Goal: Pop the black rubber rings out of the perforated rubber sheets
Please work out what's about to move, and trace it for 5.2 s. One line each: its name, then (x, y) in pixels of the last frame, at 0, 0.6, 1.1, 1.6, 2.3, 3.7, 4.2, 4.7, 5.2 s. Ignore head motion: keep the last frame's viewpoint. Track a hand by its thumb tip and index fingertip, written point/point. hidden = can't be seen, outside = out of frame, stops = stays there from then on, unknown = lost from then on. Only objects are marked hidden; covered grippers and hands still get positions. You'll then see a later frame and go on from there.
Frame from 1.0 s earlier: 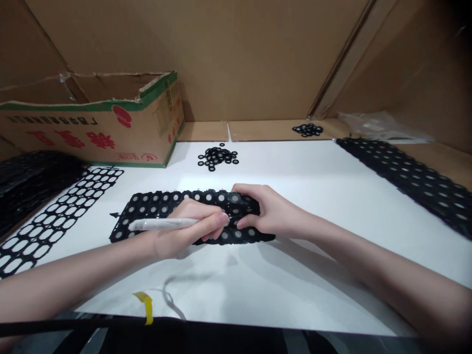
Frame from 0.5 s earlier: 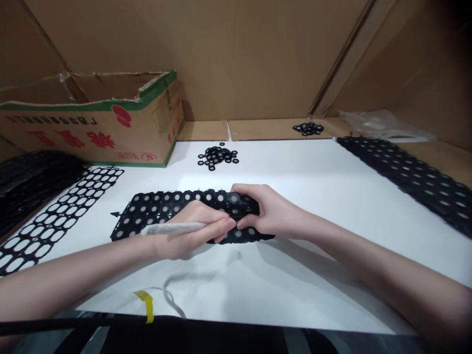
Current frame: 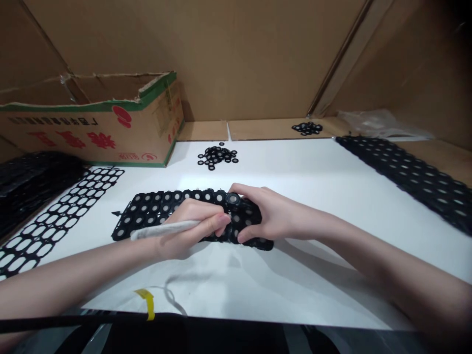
white pen-shaped tool: (176, 228) (174, 225) (178, 223) (176, 224) (180, 231) (182, 203) (174, 208) (179, 214) (171, 217)
black perforated rubber sheet: (195, 216) (197, 216) (197, 216) (199, 216) (199, 216) (204, 219) stops
left hand: (226, 214)/(215, 240) (228, 222)/(210, 249) (230, 220)/(206, 247) (228, 221)/(210, 250) (232, 234)/(209, 259) (221, 196)/(205, 216) (218, 199)/(203, 225) (223, 207)/(205, 230) (219, 206)/(206, 231)
right hand: (238, 240)/(239, 211) (240, 238)/(235, 210) (236, 236)/(227, 206) (239, 240)/(225, 205) (239, 240)/(222, 202) (228, 199)/(232, 201) (227, 210)/(230, 205) (228, 211)/(231, 208) (229, 226)/(232, 208)

